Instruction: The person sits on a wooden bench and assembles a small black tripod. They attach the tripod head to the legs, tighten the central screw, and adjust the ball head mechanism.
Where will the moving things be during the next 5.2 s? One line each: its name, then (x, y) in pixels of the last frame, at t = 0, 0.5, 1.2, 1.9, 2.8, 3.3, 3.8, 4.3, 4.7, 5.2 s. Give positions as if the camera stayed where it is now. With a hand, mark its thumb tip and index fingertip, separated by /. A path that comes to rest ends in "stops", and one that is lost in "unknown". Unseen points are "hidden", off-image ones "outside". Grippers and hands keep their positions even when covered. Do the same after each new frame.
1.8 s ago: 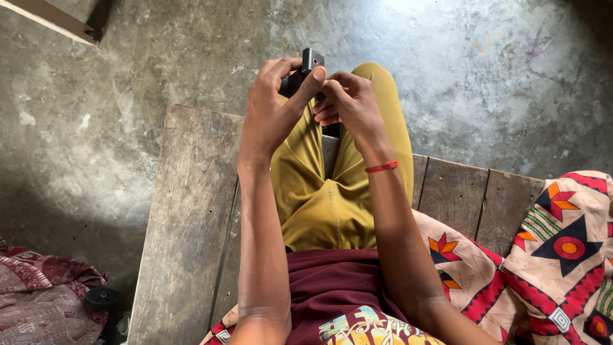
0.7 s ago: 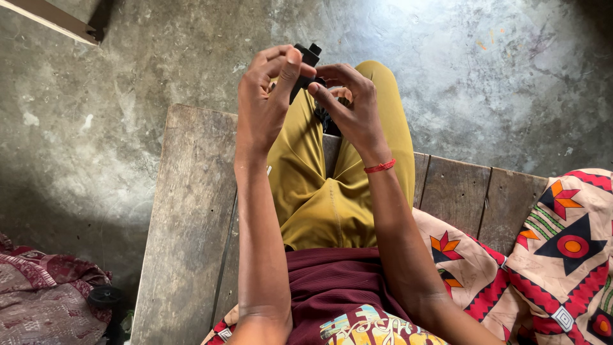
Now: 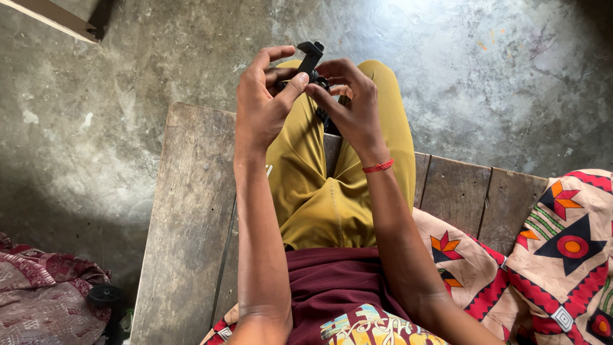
left hand: (303, 75)/(292, 49) (301, 75)/(290, 49) (301, 73)/(298, 65) (304, 74)/(300, 63) (303, 75)/(300, 63) (304, 76)/(301, 65) (305, 76)/(302, 65) (302, 76)/(301, 64) (303, 78)/(301, 66) (303, 78)/(301, 70)

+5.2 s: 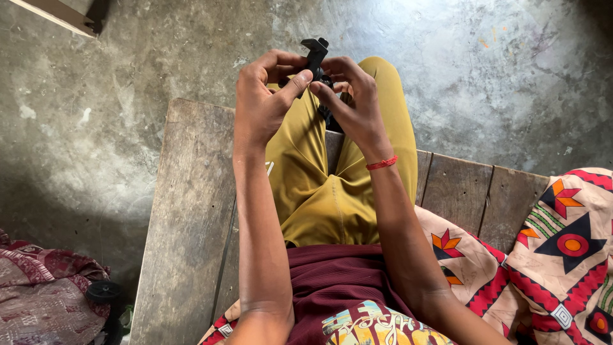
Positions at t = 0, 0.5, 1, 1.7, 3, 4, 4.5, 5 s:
black tripod with ball head and phone clamp: (318, 74) (319, 76) (318, 75) (319, 80) (314, 77) (301, 72) (311, 74) (323, 79)
left hand: (306, 71)/(305, 62) (307, 73)/(306, 65) (307, 77)/(307, 69) (309, 78)/(309, 70) (308, 82)/(309, 59) (319, 57)/(276, 50) (303, 61)/(279, 45) (311, 56)/(291, 46)
right hand: (311, 83)/(318, 69) (312, 85)/(319, 69) (317, 82)/(315, 77) (323, 78)/(321, 89) (323, 83)/(314, 80) (314, 85)/(310, 80) (315, 85)/(310, 80) (332, 88)/(331, 69)

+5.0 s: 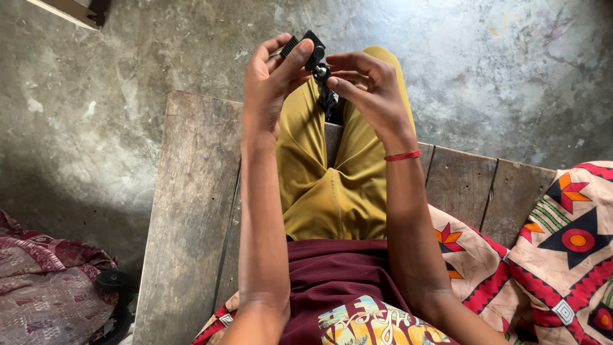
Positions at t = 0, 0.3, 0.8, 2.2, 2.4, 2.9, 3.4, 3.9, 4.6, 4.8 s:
black tripod with ball head and phone clamp: (321, 71) (326, 64) (327, 59) outside outside outside outside outside outside outside
small black thumb screw: hidden hidden hidden (350, 79) (350, 79) (355, 69) (361, 58) (367, 48) outside outside
left hand: (307, 48)/(288, 36) (314, 43)/(296, 54) (308, 26)/(317, 43) outside outside outside outside outside outside outside
right hand: (330, 80)/(329, 60) (333, 66)/(337, 57) (386, 41)/(378, 43) (359, 99)/(358, 101) (351, 133)/(352, 132) (350, 154)/(353, 144) (342, 143)/(346, 138) (362, 67)/(362, 65) outside outside

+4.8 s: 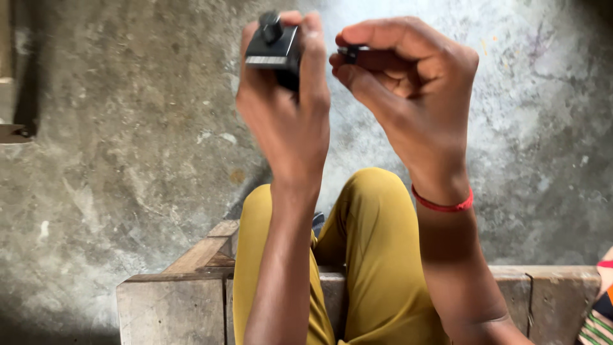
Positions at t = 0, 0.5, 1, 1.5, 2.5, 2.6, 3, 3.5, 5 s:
black tripod with ball head and phone clamp: (278, 62) (294, 8) (328, 40) (311, 13) (309, 56) (304, 59) (300, 56) (298, 68) (308, 59)
small black thumb screw: (350, 53) (363, 9) outside (345, 2) (315, 10) (314, 14) (313, 15) (311, 26) (315, 22)
left hand: (307, 31)/(304, 42) outside outside/(324, 13) (327, 12)/(326, 26) (298, 31)/outside (291, 23)/outside (278, 6)/(286, 5) (275, 0)/(288, 10) (290, 8)/(301, 5)
right hand: (346, 68)/(353, 42) (336, 22)/outside (348, 26)/outside (348, 52)/(359, 23) (329, 50)/(341, 18) (330, 52)/(339, 21) (324, 54)/(334, 26) (320, 65)/(329, 39) (359, 36)/(341, 49)

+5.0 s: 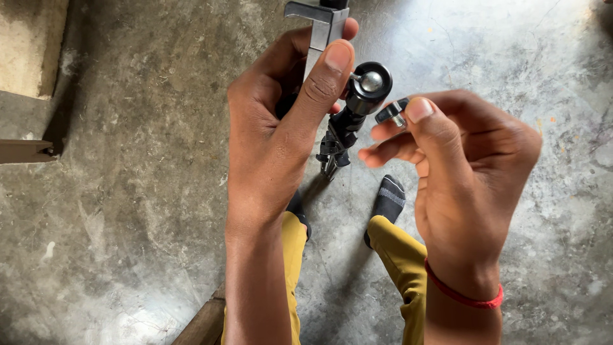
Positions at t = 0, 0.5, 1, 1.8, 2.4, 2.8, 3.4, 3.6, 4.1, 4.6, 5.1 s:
black tripod with ball head and phone clamp: (351, 117) (356, 119) (352, 116) (354, 116) (355, 118) (360, 120) (364, 123) (363, 122) (359, 121) (362, 124) (369, 124)
small black thumb screw: (393, 112) (406, 95) (403, 91) (405, 97) (411, 91) (405, 110) (413, 113) (412, 106) (409, 107) (408, 116) (408, 114)
left hand: (340, 55)/(353, 48) (351, 58)/(361, 51) (343, 52)/(351, 48) (344, 62)/(342, 31) (349, 68)/(349, 43) (359, 68)/(360, 45) (365, 73)/(367, 55) (362, 70)/(363, 54) (356, 73)/(360, 58) (359, 80)/(362, 47) (370, 79)/(365, 40)
right hand: (424, 99)/(395, 109) (426, 96)/(423, 67) (421, 98)/(425, 88) (398, 101)/(419, 85) (408, 95)/(423, 74) (424, 87)/(413, 117) (433, 88)/(415, 113) (423, 93)/(418, 95) (399, 115)/(425, 90) (395, 125)/(423, 96) (415, 106)/(422, 102)

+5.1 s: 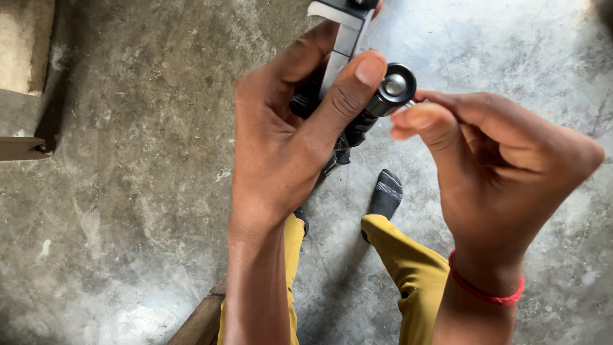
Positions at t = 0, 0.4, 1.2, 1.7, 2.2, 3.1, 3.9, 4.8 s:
small black thumb screw: (411, 104) (422, 114) (415, 98) (416, 98) (418, 95) (422, 90) (421, 92) (437, 91)
left hand: (373, 67)/(366, 26) (378, 73)/(372, 45) (366, 65)/(356, 24) (367, 61)/(357, 27) (367, 65)/(355, 36) (370, 62)/(362, 34) (374, 61)/(360, 28) (386, 67)/(375, 40)
right hand: (419, 96)/(426, 92) (451, 84)/(409, 134) (602, 109)/(421, 110) (581, 89)/(419, 127) (537, 82)/(417, 124) (433, 84)/(424, 92) (429, 91)/(434, 88) (434, 98)/(435, 95)

